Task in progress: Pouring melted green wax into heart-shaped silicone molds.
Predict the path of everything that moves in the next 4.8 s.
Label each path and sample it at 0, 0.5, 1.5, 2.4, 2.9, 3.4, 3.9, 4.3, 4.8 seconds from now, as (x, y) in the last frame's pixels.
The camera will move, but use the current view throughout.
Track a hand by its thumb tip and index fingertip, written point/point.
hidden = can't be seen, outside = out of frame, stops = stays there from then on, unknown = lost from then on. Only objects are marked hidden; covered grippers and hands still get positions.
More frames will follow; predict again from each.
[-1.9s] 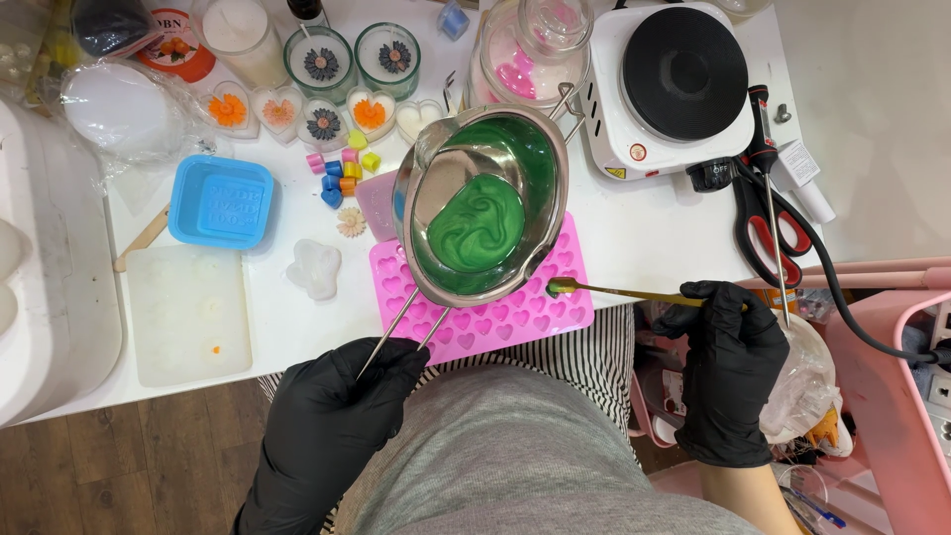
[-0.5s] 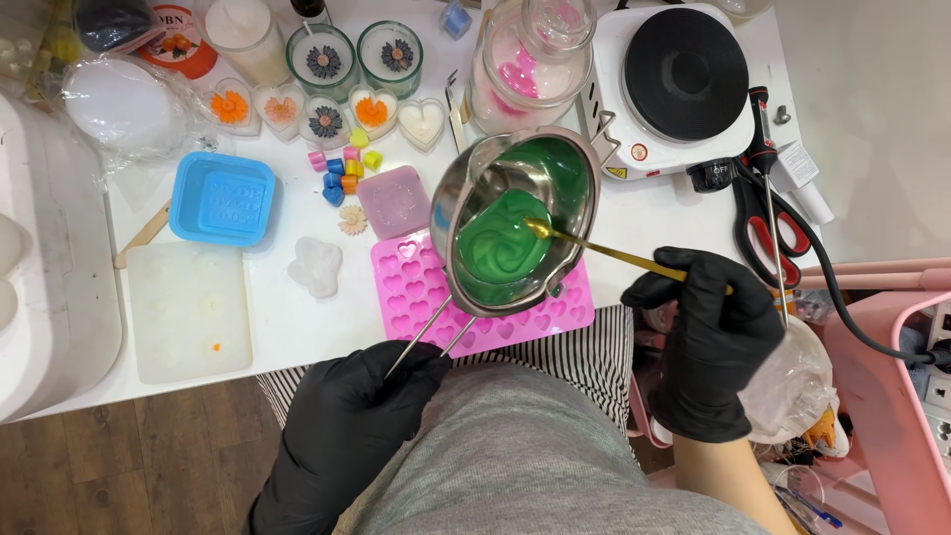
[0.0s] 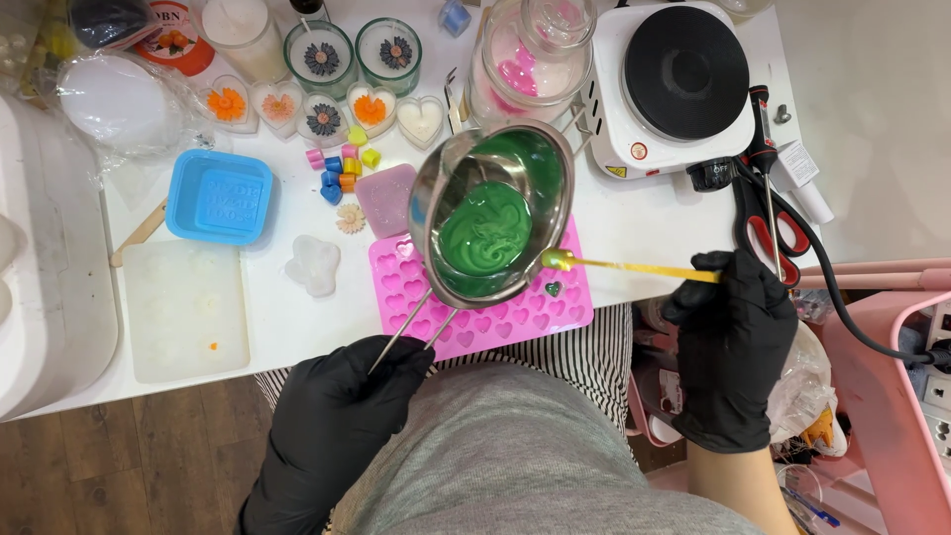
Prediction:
steel melting pot with wire handle: (492, 213) (474, 198) (482, 202) (491, 209) (480, 201) (479, 201) (481, 205) (482, 206) (498, 216)
long gold spoon: (639, 267) (639, 290) (643, 291) (624, 256) (635, 282) (635, 286) (639, 290) (646, 292) (605, 256)
right hand: (741, 264)/(704, 261) (725, 288)/(707, 281) (734, 298)/(717, 294) (716, 247)/(687, 245) (719, 277)/(698, 271) (724, 281)/(707, 275) (724, 296)/(715, 291) (739, 294)/(721, 296) (677, 247)/(645, 250)

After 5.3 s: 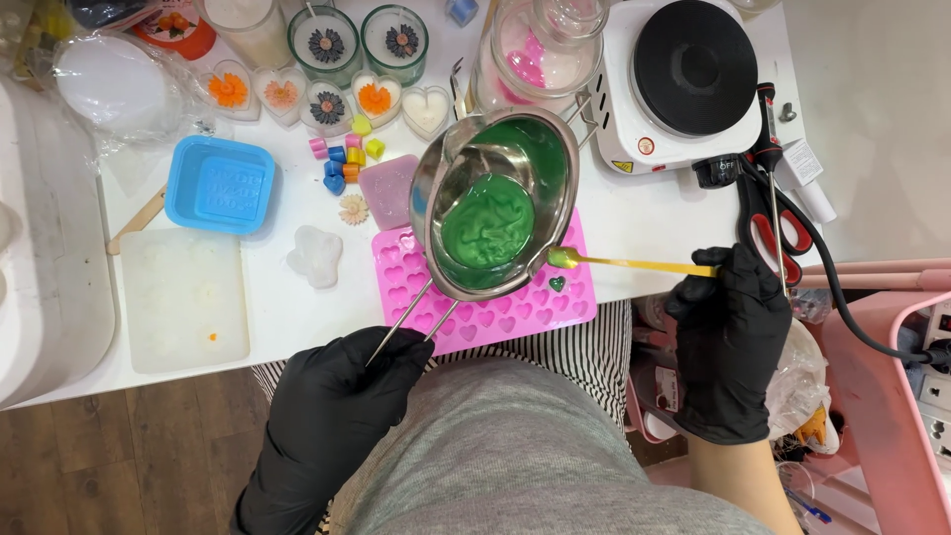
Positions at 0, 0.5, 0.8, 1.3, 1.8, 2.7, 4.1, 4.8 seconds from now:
long gold spoon: (639, 265) (642, 283) (642, 283) (642, 283) (643, 288) (661, 250) (641, 283) (641, 293)
right hand: (745, 259)/(713, 255) (729, 278)/(701, 277) (730, 278)/(707, 275) (735, 285)/(721, 272) (739, 291)/(724, 285) (780, 260)/(738, 264) (736, 285)/(722, 277) (736, 296)/(720, 296)

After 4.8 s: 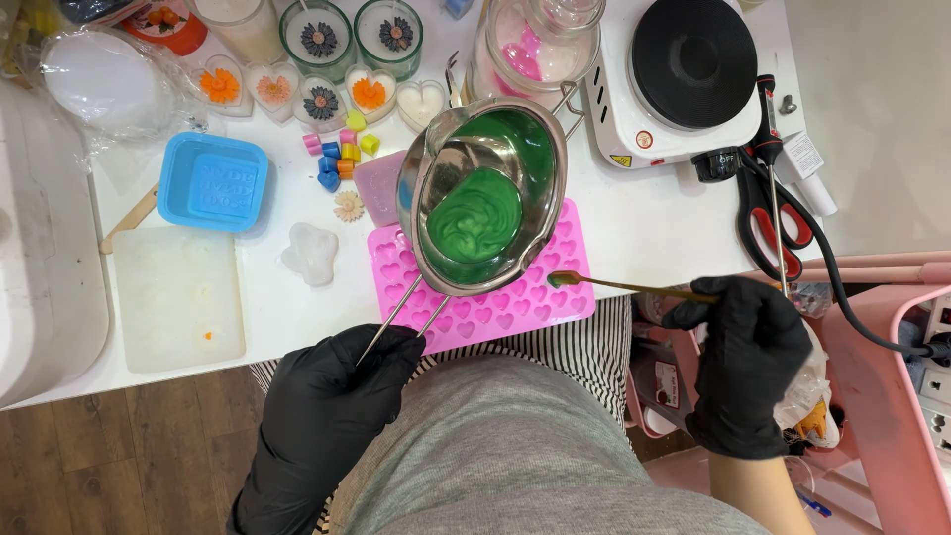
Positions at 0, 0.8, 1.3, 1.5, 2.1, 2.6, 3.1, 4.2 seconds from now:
long gold spoon: (639, 288) (595, 239) (617, 266) (626, 285) (623, 291) (624, 291) (609, 312) (580, 243)
right hand: (735, 291)/(720, 291) (665, 243)/(639, 235) (711, 268)/(683, 262) (719, 288)/(695, 280) (705, 292)/(679, 285) (713, 287)/(687, 282) (699, 333)/(696, 322) (674, 245)/(644, 239)

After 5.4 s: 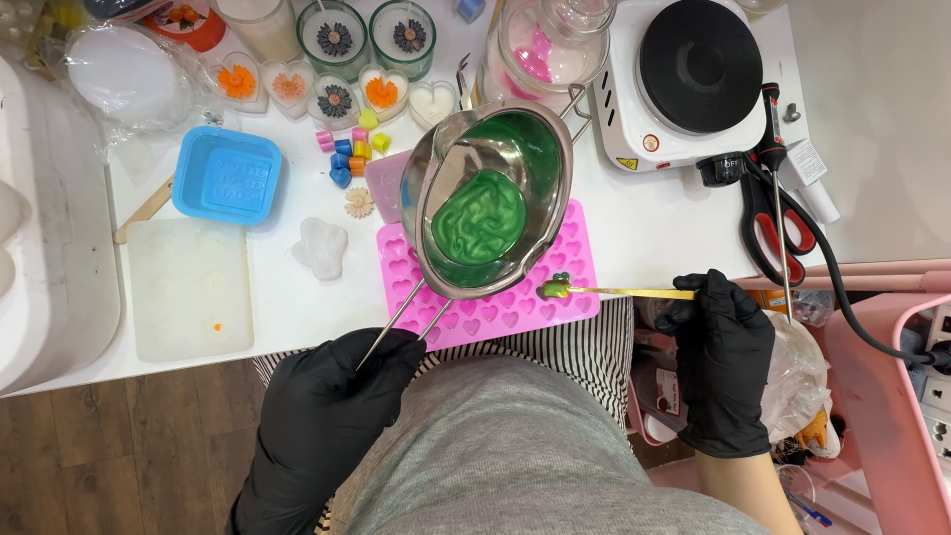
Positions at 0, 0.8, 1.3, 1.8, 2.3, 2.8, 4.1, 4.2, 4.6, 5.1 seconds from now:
long gold spoon: (627, 291) (624, 301) (652, 263) (584, 240) (622, 275) (622, 286) (628, 329) (622, 314) (619, 314) (634, 307)
right hand: (717, 285)/(693, 282) (717, 317)/(709, 304) (749, 257)/(722, 257) (673, 248)/(650, 237) (712, 274)/(688, 267) (705, 279)/(678, 278) (686, 363)/(671, 354) (698, 348)/(685, 340) (701, 346)/(692, 342) (725, 335)/(713, 334)

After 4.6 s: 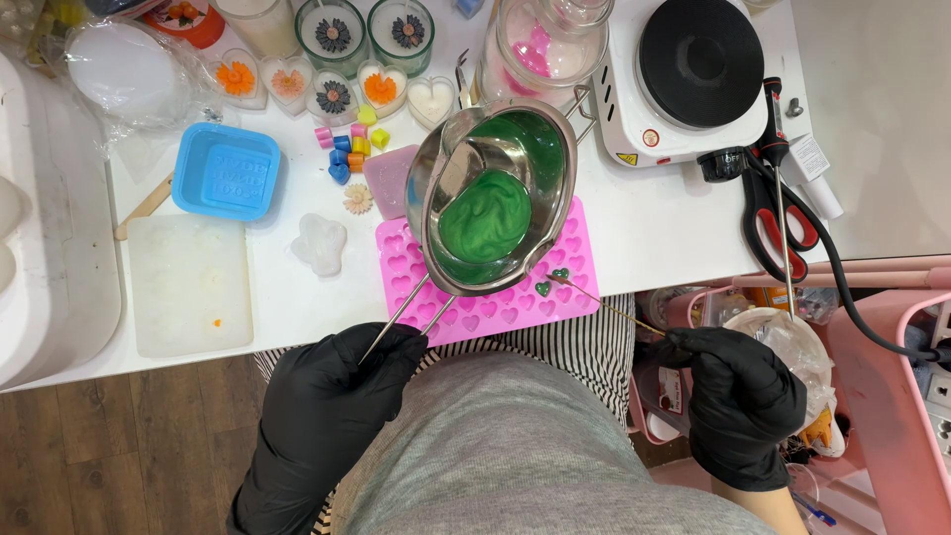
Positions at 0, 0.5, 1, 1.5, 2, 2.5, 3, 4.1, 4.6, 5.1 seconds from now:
steel melting pot with wire handle: (492, 198) (490, 202) (500, 213) (492, 208) (496, 204) (494, 203) (496, 204) (509, 215) (484, 203) (489, 206)
long gold spoon: (621, 312) (636, 306) (602, 264) (628, 284) (625, 292) (625, 289) (624, 297) (611, 255) (629, 287) (627, 289)
right hand: (704, 344)/(695, 341) (728, 334)/(716, 332) (682, 274)/(656, 264) (729, 284)/(699, 277) (715, 290)/(690, 282) (718, 287)/(700, 281) (715, 308)/(708, 296) (714, 254)/(685, 257) (728, 277)/(704, 274) (723, 279)/(699, 282)

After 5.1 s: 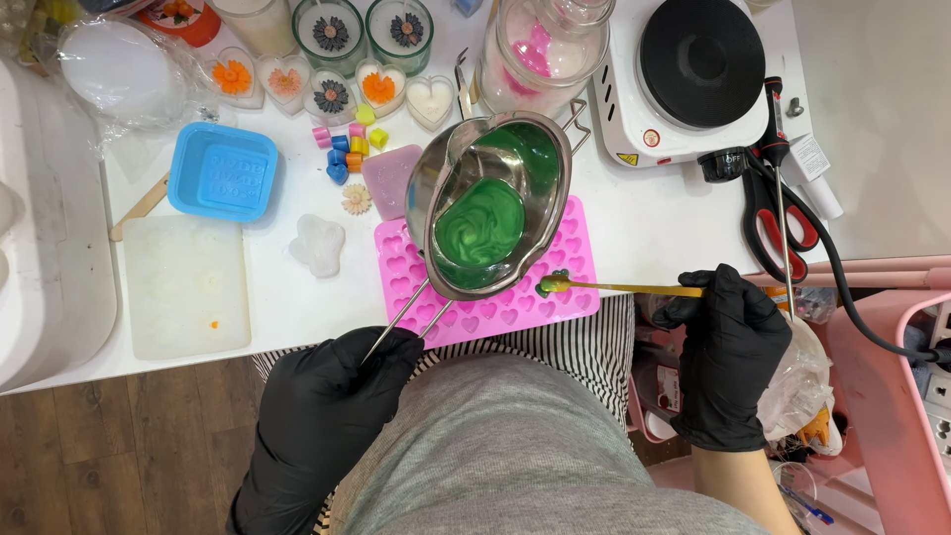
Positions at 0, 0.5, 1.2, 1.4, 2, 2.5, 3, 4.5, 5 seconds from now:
steel melting pot with wire handle: (489, 205) (491, 205) (508, 216) (511, 219) (483, 199) (486, 199) (485, 199) (497, 200) (482, 191)
long gold spoon: (627, 288) (627, 296) (606, 246) (597, 254) (631, 289) (626, 292) (627, 298) (612, 257) (631, 279)
right hand: (724, 279)/(700, 281) (723, 298)/(713, 297) (705, 262)/(678, 249) (677, 258)/(653, 253) (725, 287)/(702, 280) (722, 291)/(703, 283) (723, 310)/(709, 301) (706, 296)/(683, 285) (721, 284)/(708, 273)

